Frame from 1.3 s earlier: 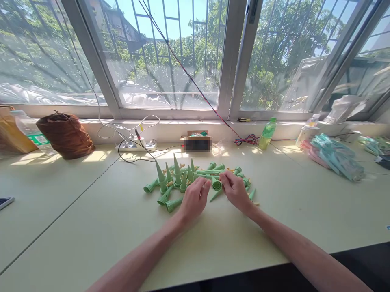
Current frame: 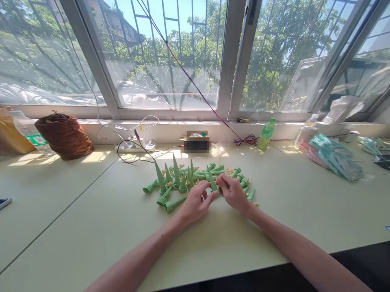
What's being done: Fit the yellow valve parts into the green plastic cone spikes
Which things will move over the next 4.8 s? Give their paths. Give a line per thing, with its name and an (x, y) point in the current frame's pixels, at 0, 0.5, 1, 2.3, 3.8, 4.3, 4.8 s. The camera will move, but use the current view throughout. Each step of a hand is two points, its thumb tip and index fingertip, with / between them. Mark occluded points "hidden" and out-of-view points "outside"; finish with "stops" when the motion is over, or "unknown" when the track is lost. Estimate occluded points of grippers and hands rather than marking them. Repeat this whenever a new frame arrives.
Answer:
green plastic cone spike: (213, 182) (213, 185) (216, 190) (214, 190) stops
left hand: (217, 192)/(212, 196) (215, 192)/(218, 188) (210, 189)/(218, 182) (214, 183)/(210, 198) (216, 190)/(208, 196) (216, 191)/(211, 191) (213, 192)/(216, 186)

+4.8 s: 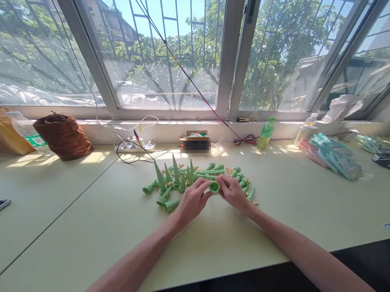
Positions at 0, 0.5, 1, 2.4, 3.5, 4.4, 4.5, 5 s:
green plastic cone spike: (214, 187) (215, 191) (213, 188) (211, 183) (213, 187) (208, 179) stops
left hand: (213, 191)/(216, 186) (210, 191)/(215, 186) (207, 190)/(214, 183) (218, 195)/(209, 197) (212, 189)/(216, 183) (207, 184)/(210, 179) (207, 184)/(210, 178) (208, 185)/(213, 177)
right hand: (216, 177)/(223, 190) (215, 178)/(223, 190) (216, 176)/(219, 187) (215, 180)/(221, 190) (214, 177)/(220, 189) (214, 178)/(215, 181) (214, 179)/(215, 182) (211, 182)/(216, 191)

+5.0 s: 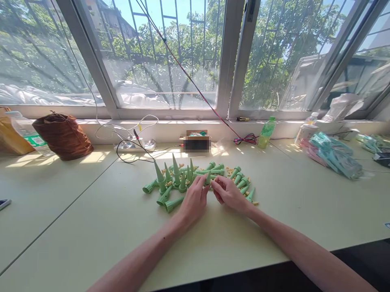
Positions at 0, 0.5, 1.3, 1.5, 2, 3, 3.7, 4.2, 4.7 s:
green plastic cone spike: (208, 180) (207, 182) (208, 183) (209, 188) (210, 184) (210, 182) (211, 182) (211, 183) (208, 179)
left hand: (208, 185)/(213, 176) (215, 192)/(213, 173) (212, 191)/(211, 174) (212, 193)/(213, 176) (212, 191)/(211, 176) (211, 194)/(209, 176) (211, 197)/(210, 178) (212, 196)/(210, 178) (214, 185)/(214, 178)
right hand: (211, 182)/(217, 191) (210, 182)/(217, 190) (209, 186)/(215, 194) (210, 188)/(216, 197) (208, 185)/(212, 195) (208, 191)/(213, 201) (212, 194)/(218, 201) (211, 192)/(220, 200) (213, 180)/(218, 197)

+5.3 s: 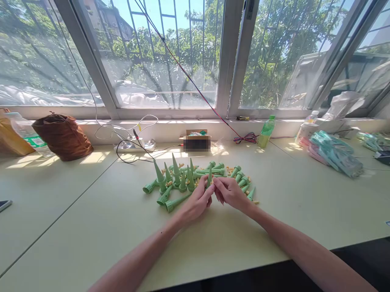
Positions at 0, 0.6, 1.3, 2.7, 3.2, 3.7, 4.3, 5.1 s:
green plastic cone spike: (210, 178) (210, 179) (212, 180) (211, 181) (213, 180) (213, 180) (216, 181) (220, 185)
left hand: (214, 184)/(216, 179) (214, 188)/(213, 175) (213, 190)/(214, 178) (213, 191)/(215, 177) (213, 193)/(215, 179) (215, 191)/(215, 178) (211, 181)/(213, 194) (216, 190)/(211, 201)
right hand: (213, 179)/(219, 195) (211, 182)/(217, 194) (209, 185)/(215, 195) (209, 187)/(213, 196) (210, 190)/(217, 198) (211, 186)/(217, 197) (229, 163)/(227, 176) (234, 160)/(235, 172)

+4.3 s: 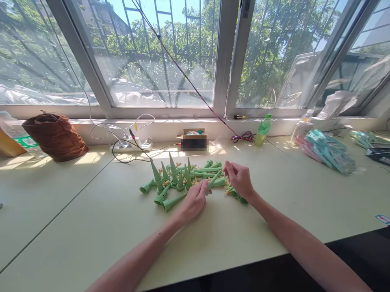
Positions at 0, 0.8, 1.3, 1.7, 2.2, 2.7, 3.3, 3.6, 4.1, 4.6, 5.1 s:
green plastic cone spike: hidden (216, 190) (216, 190) (212, 193) (211, 195) (211, 195) (213, 194) (211, 194) (212, 196) (210, 189) (200, 173)
small yellow valve part: hidden hidden hidden hidden hidden hidden (225, 165) (222, 167) (221, 166) (221, 166) (213, 179)
left hand: (209, 180)/(211, 193) (214, 189)/(209, 200) (216, 195)/(215, 193) (217, 195)/(211, 191) (205, 186)/(206, 187) (208, 185)/(206, 193) (212, 189)/(208, 194) (214, 195)/(210, 197) (214, 198)/(209, 200) (211, 190)/(206, 194) (202, 177)/(199, 181)
right hand: (226, 162)/(225, 175) (231, 159)/(232, 171) (227, 168)/(225, 171) (229, 166)/(226, 166) (225, 168)/(223, 171) (228, 165)/(224, 167) (227, 164)/(223, 164) (224, 168)/(219, 168) (222, 168)/(219, 169) (222, 167)/(221, 167) (214, 181)/(212, 184)

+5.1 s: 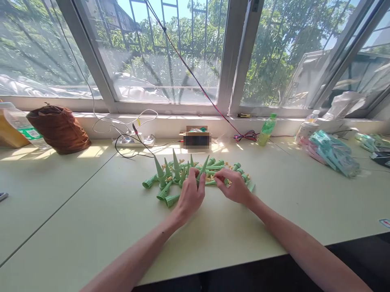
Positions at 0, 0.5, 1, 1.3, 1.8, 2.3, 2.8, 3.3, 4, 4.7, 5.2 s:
left hand: (204, 174)/(201, 178) (204, 174)/(201, 177) (207, 177)/(205, 178) (209, 178)/(205, 184) stops

